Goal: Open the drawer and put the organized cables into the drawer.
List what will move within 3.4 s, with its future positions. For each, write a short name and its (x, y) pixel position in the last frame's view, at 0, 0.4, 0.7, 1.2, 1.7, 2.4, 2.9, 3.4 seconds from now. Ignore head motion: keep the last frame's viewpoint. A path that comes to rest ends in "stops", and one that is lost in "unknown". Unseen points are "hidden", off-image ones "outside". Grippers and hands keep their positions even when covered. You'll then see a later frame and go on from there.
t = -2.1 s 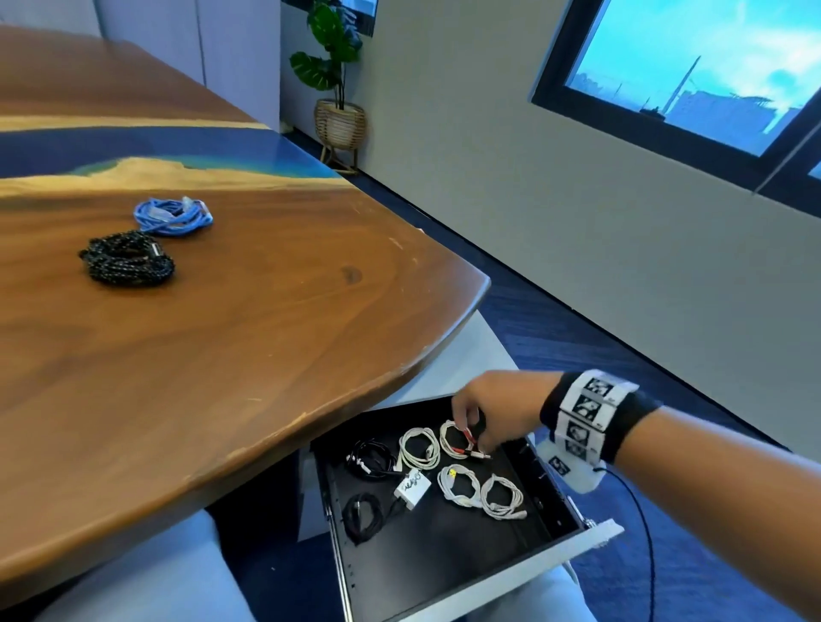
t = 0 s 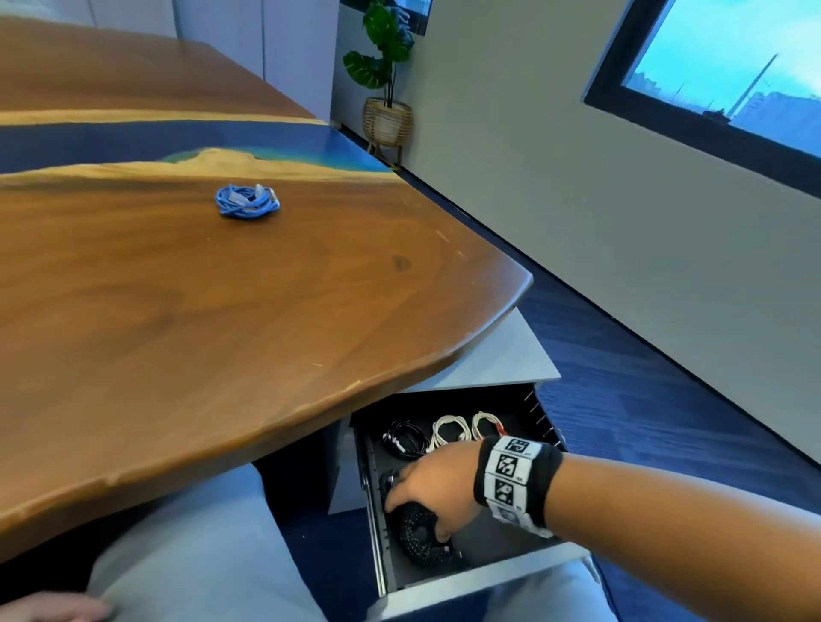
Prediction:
blue cable coil: (246, 201) (246, 201) (246, 201) hidden hidden (466, 538) (466, 538) hidden

